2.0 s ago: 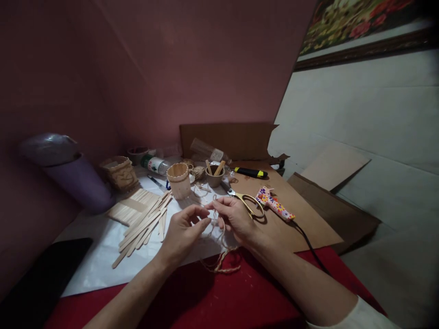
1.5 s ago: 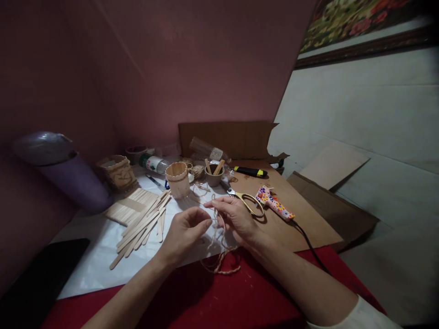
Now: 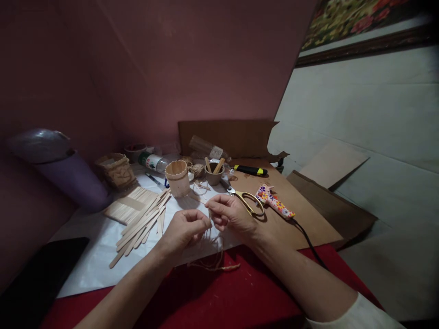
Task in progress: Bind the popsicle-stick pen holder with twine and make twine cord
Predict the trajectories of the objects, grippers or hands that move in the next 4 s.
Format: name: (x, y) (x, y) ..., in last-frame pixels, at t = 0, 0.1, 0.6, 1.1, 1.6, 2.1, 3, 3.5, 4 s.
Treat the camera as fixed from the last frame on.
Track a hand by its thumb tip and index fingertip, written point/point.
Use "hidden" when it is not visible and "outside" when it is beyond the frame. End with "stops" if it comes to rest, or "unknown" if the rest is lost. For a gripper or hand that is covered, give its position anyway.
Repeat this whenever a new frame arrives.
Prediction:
tan twine strands: (213, 233) (212, 233) (209, 234) (206, 233) (205, 234) (207, 235) (212, 213) (208, 215) (210, 223)
left hand: (213, 221)/(207, 229) (213, 221)/(207, 228) (211, 211)/(208, 225) (208, 212)/(205, 223) (208, 210)/(204, 222) (208, 212)/(209, 223) (186, 208)/(183, 220) (183, 195)/(184, 207) (205, 213)/(207, 214)
right hand: (209, 202)/(209, 208) (208, 203)/(209, 208) (206, 207)/(209, 211) (207, 210)/(205, 209) (207, 209)/(207, 212) (211, 206)/(211, 210) (223, 187)/(225, 195) stops

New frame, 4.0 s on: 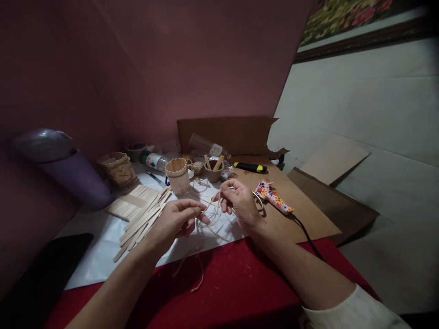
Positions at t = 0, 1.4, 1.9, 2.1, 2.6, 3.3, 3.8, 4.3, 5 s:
left hand: (204, 208)/(206, 210) (190, 191)/(206, 217) (193, 198)/(202, 204) (197, 208)/(200, 203) (199, 204)/(190, 217) (201, 220)/(210, 219) (209, 213)/(209, 215) (187, 192)/(199, 207) (193, 199)/(198, 201)

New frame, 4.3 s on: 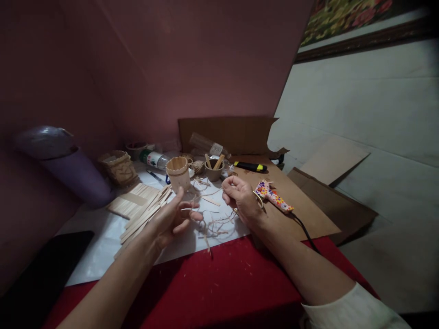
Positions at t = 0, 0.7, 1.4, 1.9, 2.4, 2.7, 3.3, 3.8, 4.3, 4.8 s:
left hand: (188, 190)/(200, 205) (194, 197)/(199, 199) (210, 215)/(203, 217) (205, 208)/(209, 211) (209, 219)/(212, 217) (211, 216)/(212, 216) (189, 190)/(203, 206) (195, 201)/(196, 205) (207, 205)/(199, 213) (207, 216)/(205, 214)

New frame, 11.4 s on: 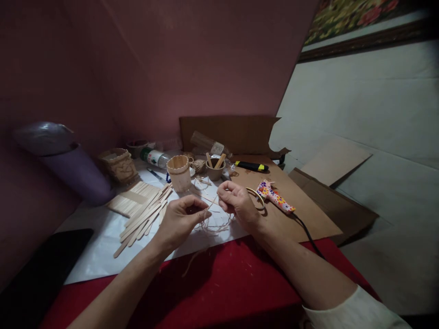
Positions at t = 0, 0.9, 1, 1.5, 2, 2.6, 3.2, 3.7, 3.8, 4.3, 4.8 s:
tan twine strands: (213, 219) (215, 216) (214, 217) (208, 219) (209, 220) (211, 220) (214, 225) (210, 222) (212, 223) (216, 222) (208, 207)
left hand: (214, 213)/(209, 211) (203, 203)/(205, 204) (204, 205)/(204, 207) (194, 192)/(202, 196) (205, 205)/(195, 210) (207, 212)/(200, 212) (200, 195)/(200, 209) (194, 198)/(193, 195) (199, 210)/(203, 208) (208, 211)/(208, 210) (185, 185)/(180, 191)
right hand: (217, 190)/(221, 195) (218, 188)/(222, 193) (217, 189)/(221, 194) (210, 205)/(214, 209) (211, 196)/(216, 202) (214, 192)/(218, 198) (211, 198)/(216, 203) (215, 191)/(220, 196) stops

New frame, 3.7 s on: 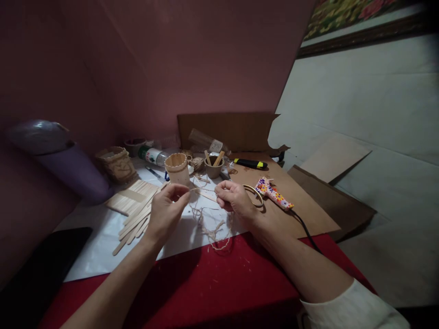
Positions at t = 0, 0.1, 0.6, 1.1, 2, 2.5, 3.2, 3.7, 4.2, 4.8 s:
tan twine strands: (209, 219) (210, 221) (214, 219) (206, 204) (201, 211) (209, 212) (207, 215) (201, 215) (195, 211) (195, 217)
left hand: (192, 195)/(191, 193) (197, 207)/(201, 205) (206, 208)/(206, 208) (183, 183)/(178, 189) (182, 194)/(180, 200) (201, 201)/(197, 196) (210, 209)/(210, 205) (199, 194)/(201, 194) (157, 172)/(169, 182) (185, 188)/(182, 187)
right hand: (214, 188)/(218, 194) (214, 188)/(218, 194) (214, 189)/(219, 194) (215, 188)/(220, 193) (216, 192)/(224, 196) (213, 192)/(220, 198) (212, 194)/(218, 199) (208, 197)/(215, 200) (208, 199)/(215, 201) (210, 203)/(220, 204)

